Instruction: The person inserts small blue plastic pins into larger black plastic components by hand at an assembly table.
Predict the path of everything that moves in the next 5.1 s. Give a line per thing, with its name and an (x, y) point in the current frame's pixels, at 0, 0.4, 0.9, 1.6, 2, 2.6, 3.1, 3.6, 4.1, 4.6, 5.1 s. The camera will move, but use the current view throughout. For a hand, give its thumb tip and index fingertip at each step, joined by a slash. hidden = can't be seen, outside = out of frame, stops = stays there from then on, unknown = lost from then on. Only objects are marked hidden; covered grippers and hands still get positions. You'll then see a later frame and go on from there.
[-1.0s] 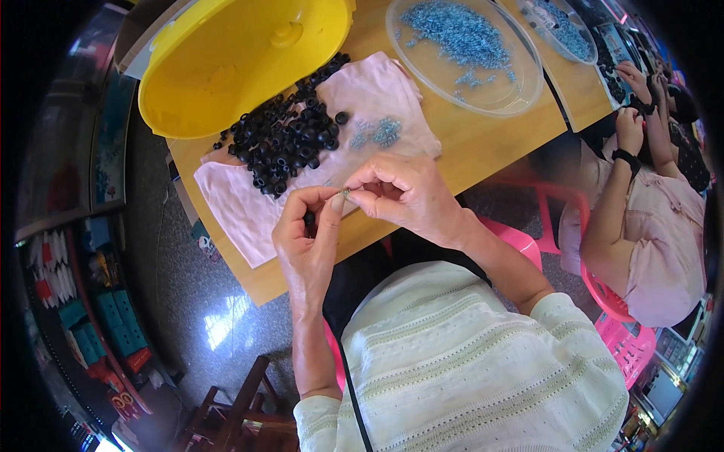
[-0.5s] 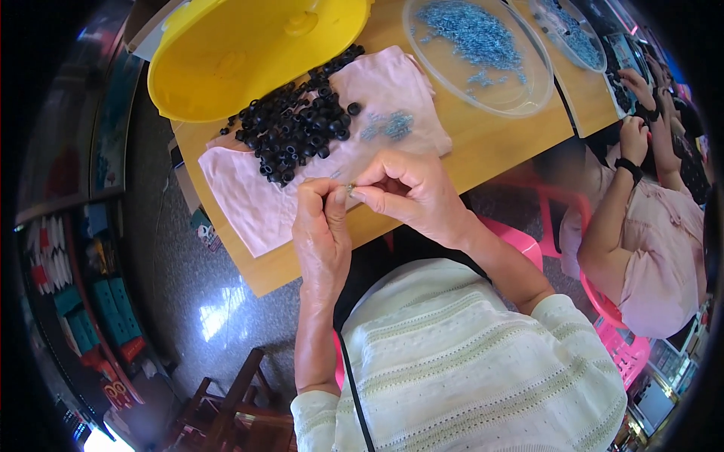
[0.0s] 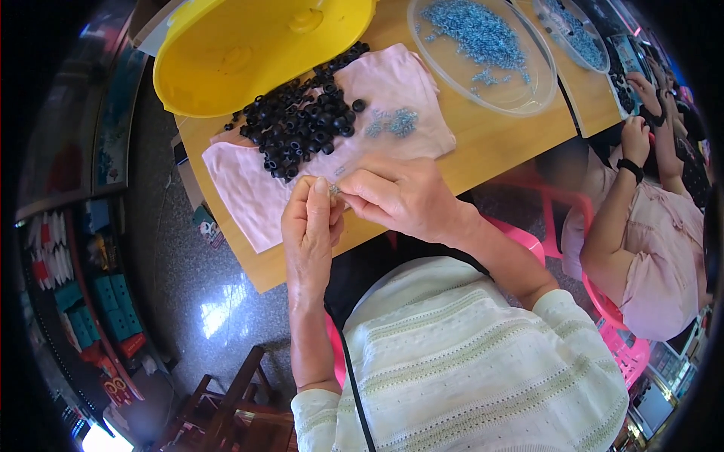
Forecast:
small blue plastic pin: (335, 190) (340, 182) (337, 191) (340, 194) (348, 207) (364, 174) (375, 151) hidden hidden hidden (350, 211)
round black plastic component: hidden hidden hidden hidden hidden hidden (288, 222) (311, 226) (326, 227) (329, 224) (344, 215)
left hand: (320, 179)/(332, 199) (317, 184)/(329, 193) (323, 187)/(337, 205) (332, 196)/(328, 196) (352, 207)/(344, 202) (319, 189)/(313, 184) (318, 212)/(304, 198) (322, 226)/(334, 210) (337, 235)/(330, 206) (327, 236)/(321, 213) (340, 224)/(337, 202)
right hand: (355, 194)/(353, 189) (353, 194)/(362, 189) (350, 196)/(355, 193) (354, 199)/(358, 193) (359, 206)/(361, 208) (368, 184)/(375, 174) (386, 157)/(386, 148) (387, 162)/(389, 153) (388, 177)/(390, 168) (390, 183)/(392, 175) (363, 219)/(362, 206)

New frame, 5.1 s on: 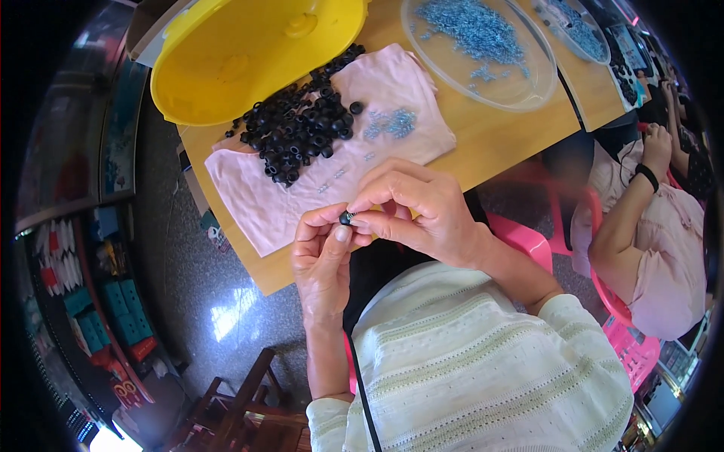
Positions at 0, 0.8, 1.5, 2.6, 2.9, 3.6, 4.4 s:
round black plastic component: (345, 218) (323, 219) (290, 228) (296, 246) (302, 249) (320, 231) hidden
left hand: (341, 228)/(338, 206) (325, 229)/(321, 212) (290, 235)/(288, 225) (297, 256)/(294, 242) (299, 259)/(297, 248) (313, 240)/(309, 233) unknown
right hand: (363, 223)/(360, 210) (338, 225)/(331, 213) (313, 193)/(306, 188) (310, 242)/(302, 237) (316, 252)/(302, 242) (333, 240)/(321, 223) (441, 46)/(431, 10)

